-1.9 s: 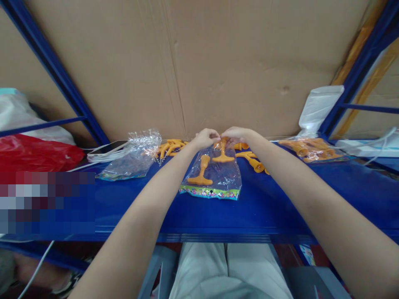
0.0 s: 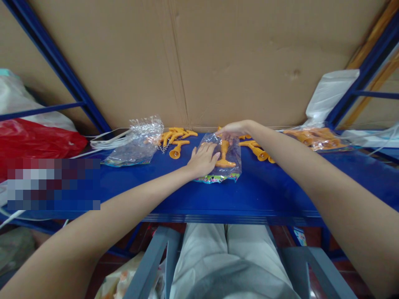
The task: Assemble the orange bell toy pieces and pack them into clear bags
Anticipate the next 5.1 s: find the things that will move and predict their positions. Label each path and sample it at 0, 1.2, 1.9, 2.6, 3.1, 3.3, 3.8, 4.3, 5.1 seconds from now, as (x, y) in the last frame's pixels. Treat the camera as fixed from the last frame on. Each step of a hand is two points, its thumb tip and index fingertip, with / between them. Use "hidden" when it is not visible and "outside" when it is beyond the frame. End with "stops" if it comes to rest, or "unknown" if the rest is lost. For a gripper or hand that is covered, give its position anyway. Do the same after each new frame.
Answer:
orange T-shaped bell piece: hidden (205, 163) (204, 166) (206, 165) (205, 161) (206, 162) (209, 159) (210, 156) (209, 156)
orange T-shaped bell piece: (224, 155) (225, 161) (225, 161) (223, 162) (225, 160) (226, 160) (230, 163) stops
left hand: (218, 153)/(217, 145) (213, 165)/(218, 150) (209, 166)/(216, 155) (215, 168)/(214, 156) (218, 177)/(219, 168) (220, 174)/(221, 172) (218, 172)/(218, 172) stops
right hand: (215, 136)/(220, 144) (219, 140)/(217, 141) (218, 171)/(212, 170) (219, 176)/(222, 171) (220, 175)/(222, 170) (222, 174)/(223, 170) (227, 160)/(223, 155) (223, 138)/(228, 141) (226, 149)/(223, 146)

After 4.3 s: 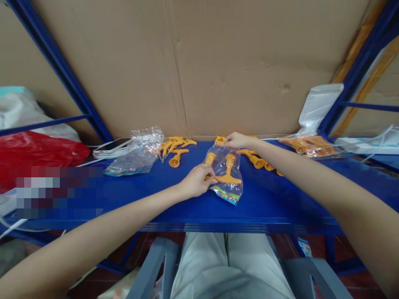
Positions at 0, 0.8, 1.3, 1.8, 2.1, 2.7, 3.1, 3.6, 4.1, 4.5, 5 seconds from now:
clear bag with colorful header: (223, 173) (223, 173) (221, 172) (223, 174) (222, 174) (220, 173) (219, 170) (216, 166) (213, 168) stops
left hand: (216, 179)/(214, 181) (216, 180)/(216, 179) (212, 178)/(213, 180) (212, 177)/(213, 180) (210, 175)/(213, 177) (210, 174)/(214, 176) (212, 175)/(213, 174) (202, 170)/(204, 163) (198, 154)/(198, 145) (205, 146)/(211, 143) (201, 143)/(205, 144)
right hand: (220, 146)/(226, 150) (224, 157)/(221, 154) (222, 155)/(219, 152) (224, 155)/(222, 153) (223, 158)/(233, 155) (220, 155)/(229, 155) (220, 148)/(223, 152) (213, 138)/(215, 143) (203, 149)/(211, 149) (204, 146)/(204, 146) (204, 148)/(203, 150)

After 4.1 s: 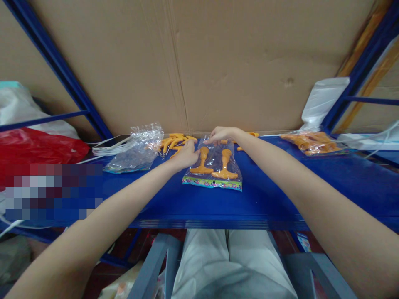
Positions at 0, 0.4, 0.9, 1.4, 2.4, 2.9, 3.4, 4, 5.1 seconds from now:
orange T-shaped bell piece: (254, 154) (254, 154) (254, 154) (254, 154) (254, 154) (254, 154) (254, 154) (248, 152) (256, 125)
left hand: (199, 151)/(199, 141) (206, 143)/(211, 140) (202, 140)/(205, 140) (202, 138)/(207, 140) (202, 136)/(204, 137) (201, 136)/(204, 138) (201, 137)/(203, 138) (204, 136)/(207, 138) (206, 136)/(208, 137)
right hand: (204, 145)/(212, 145) (205, 143)/(205, 143) (204, 144)/(204, 146) (202, 147)/(204, 146) (206, 140)/(207, 143) (250, 140)/(253, 136) unknown

